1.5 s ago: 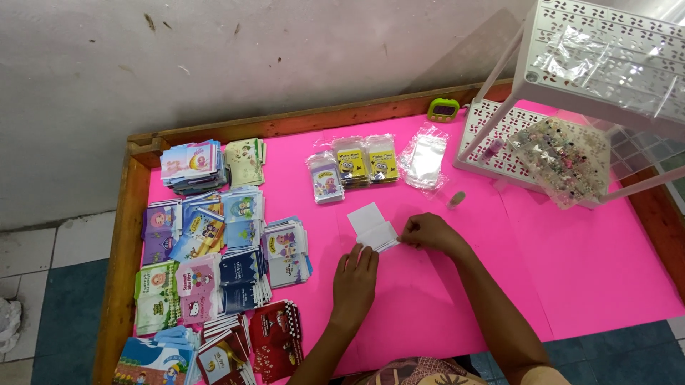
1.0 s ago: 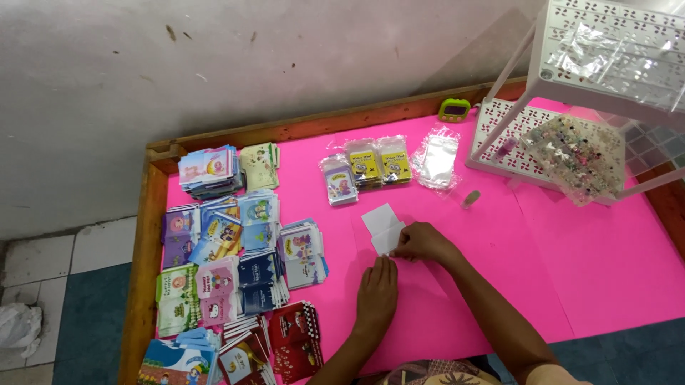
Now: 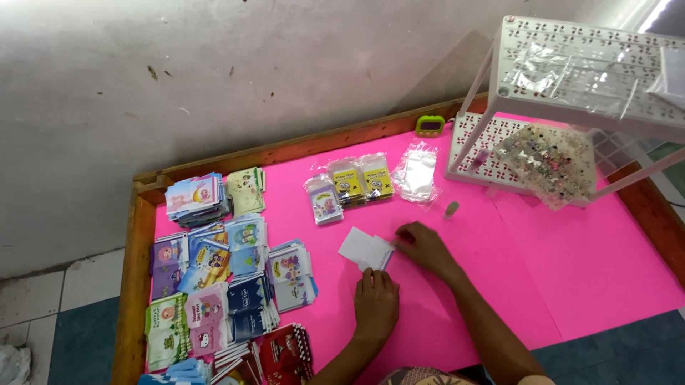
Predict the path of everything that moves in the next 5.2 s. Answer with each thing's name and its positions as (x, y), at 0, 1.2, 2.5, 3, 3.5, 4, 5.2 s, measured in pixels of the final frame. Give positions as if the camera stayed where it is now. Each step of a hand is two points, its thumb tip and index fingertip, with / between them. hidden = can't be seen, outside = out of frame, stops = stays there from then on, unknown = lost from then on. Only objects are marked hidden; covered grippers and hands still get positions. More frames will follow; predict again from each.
cartoon-printed paper envelope with white inside: (366, 250) (385, 265) (376, 269) (375, 276) (383, 270) (378, 272) (371, 268)
left hand: (395, 284)/(385, 276) (376, 255)/(375, 246) (369, 250)/(369, 248) (369, 251)/(369, 250) (370, 252)/(370, 254) (367, 255)/(368, 255) (363, 254)/(361, 255)
right hand: (396, 246)/(398, 236) (388, 251)/(383, 246) (378, 247)/(374, 246) (375, 248)/(372, 248) (384, 241)/(382, 242) (383, 246)/(379, 247) (393, 247)/(390, 242)

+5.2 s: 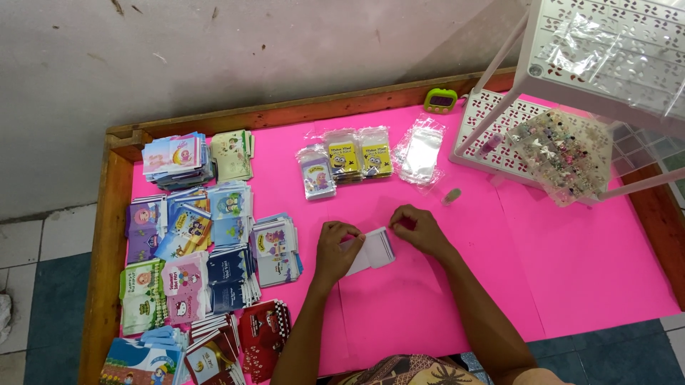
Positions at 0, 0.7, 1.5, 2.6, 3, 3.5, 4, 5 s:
cartoon-printed paper envelope with white inside: (368, 251) (376, 265) (381, 262) (385, 261) (387, 258) (381, 265) (378, 263) (364, 224)
left hand: (361, 237)/(360, 237) (367, 237)/(365, 238) (371, 242)/(370, 241) (375, 240)/(373, 240) (374, 245)/(372, 244) (372, 242)/(372, 243) (369, 241)/(371, 236) (344, 223)/(343, 219)
right hand: (394, 231)/(391, 225) (374, 231)/(372, 235) (377, 227)/(376, 230) (382, 228)/(383, 232) (383, 225)/(382, 229) (375, 232)/(375, 236) (378, 229)/(378, 233) (374, 232)/(371, 223)

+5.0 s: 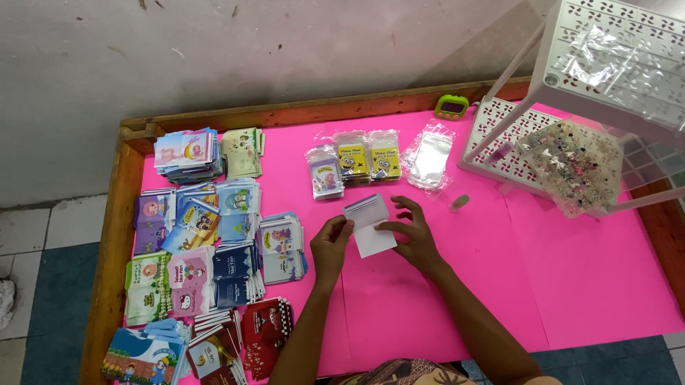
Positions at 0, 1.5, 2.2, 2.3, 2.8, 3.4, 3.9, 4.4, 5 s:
cartoon-printed paper envelope with white inside: (370, 225) (373, 218) (372, 218) (375, 222) (376, 225) (373, 239) (377, 255) (376, 254) (367, 251)
left hand: (350, 222)/(349, 219) (361, 229)/(361, 228) (361, 229)/(362, 229) (363, 231)/(364, 231) (364, 231)/(365, 233) (362, 229)/(363, 232) (369, 234)/(367, 233) (367, 233)/(367, 236) (359, 227)/(362, 231)
right hand: (380, 233)/(378, 223) (376, 234)/(384, 214) (379, 231)/(382, 221) (380, 228)/(383, 220) (385, 222)/(387, 227) (380, 230)/(381, 233) (376, 237)/(373, 235) (376, 238)/(373, 237) (382, 245)/(382, 246)

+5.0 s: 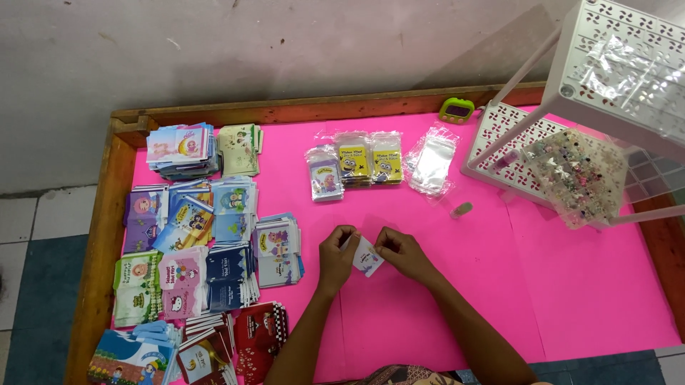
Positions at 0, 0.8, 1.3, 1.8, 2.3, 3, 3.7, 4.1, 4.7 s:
cartoon-printed paper envelope with white inside: (365, 257) (369, 254) (363, 242) (363, 236) (367, 247) (374, 266) (355, 248) (355, 235) (358, 228)
left hand: (358, 232)/(361, 237) (356, 231)/(360, 237) (347, 224)/(350, 225) (359, 230)/(344, 212) (372, 240)/(361, 221) (369, 241)/(369, 246) (355, 227)/(353, 238) (353, 226)/(351, 219) (363, 239)/(344, 210)
right hand: (380, 251)/(379, 252) (391, 252)/(393, 254) (369, 259)/(373, 248) (381, 237)/(380, 235) (376, 242)/(372, 241) (380, 252)/(381, 257) (381, 244)/(374, 238) (374, 244)/(377, 238) (382, 235)/(382, 229)

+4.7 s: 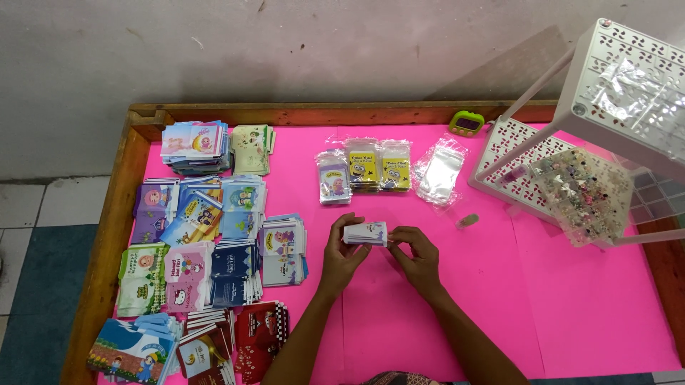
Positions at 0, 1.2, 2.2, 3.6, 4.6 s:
cartoon-printed paper envelope with white inside: (365, 233) (368, 230) (383, 242) (379, 256) (367, 259)
clear plastic sleeve: hidden hidden hidden (444, 171) (338, 218)
left hand: (370, 245)/(352, 215) (378, 248)/(363, 229) (372, 240)/(369, 230) (372, 240)/(374, 234) (354, 238)/(344, 216)
right hand: (388, 243)/(390, 236) (390, 237)/(392, 233) (390, 237)/(393, 235) (408, 215)/(422, 194) (367, 263)/(360, 244)

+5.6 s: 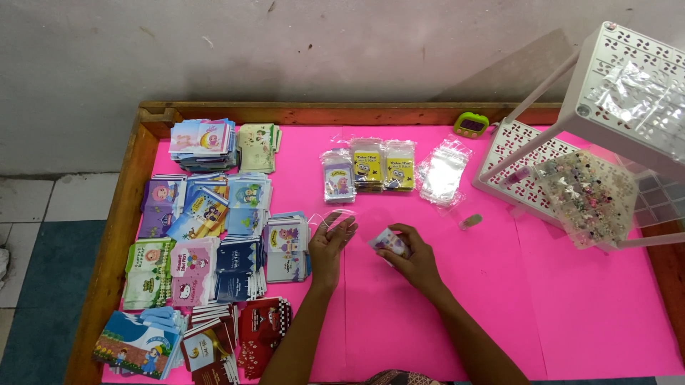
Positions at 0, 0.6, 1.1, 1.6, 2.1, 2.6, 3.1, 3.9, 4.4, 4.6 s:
cartoon-printed paper envelope with white inside: (390, 245) (385, 247) (378, 242) (373, 239) (368, 237) (363, 233) (376, 229) (374, 231) (374, 238) (378, 241)
clear plastic sleeve: (333, 222) (367, 227) (364, 229) (366, 235) (370, 237) (369, 236) (379, 232) (379, 233) (378, 238) (382, 240)
left hand: (341, 225)/(337, 213) (366, 238)/(363, 221) (362, 233)/(355, 216) (364, 233)/(357, 219) (376, 243)/(369, 229) (377, 242)/(370, 260) (371, 240)/(365, 241) (361, 232)/(357, 224) (363, 236)/(361, 225) (364, 240)/(364, 231)
right hand: (380, 254)/(390, 227) (373, 256)/(390, 230) (380, 254)/(388, 228) (384, 248)/(396, 230) (386, 244)/(399, 229) (386, 245)/(395, 230) (391, 241)/(406, 228) (391, 239)/(411, 225) (397, 240)/(408, 226) (399, 237)/(408, 224)

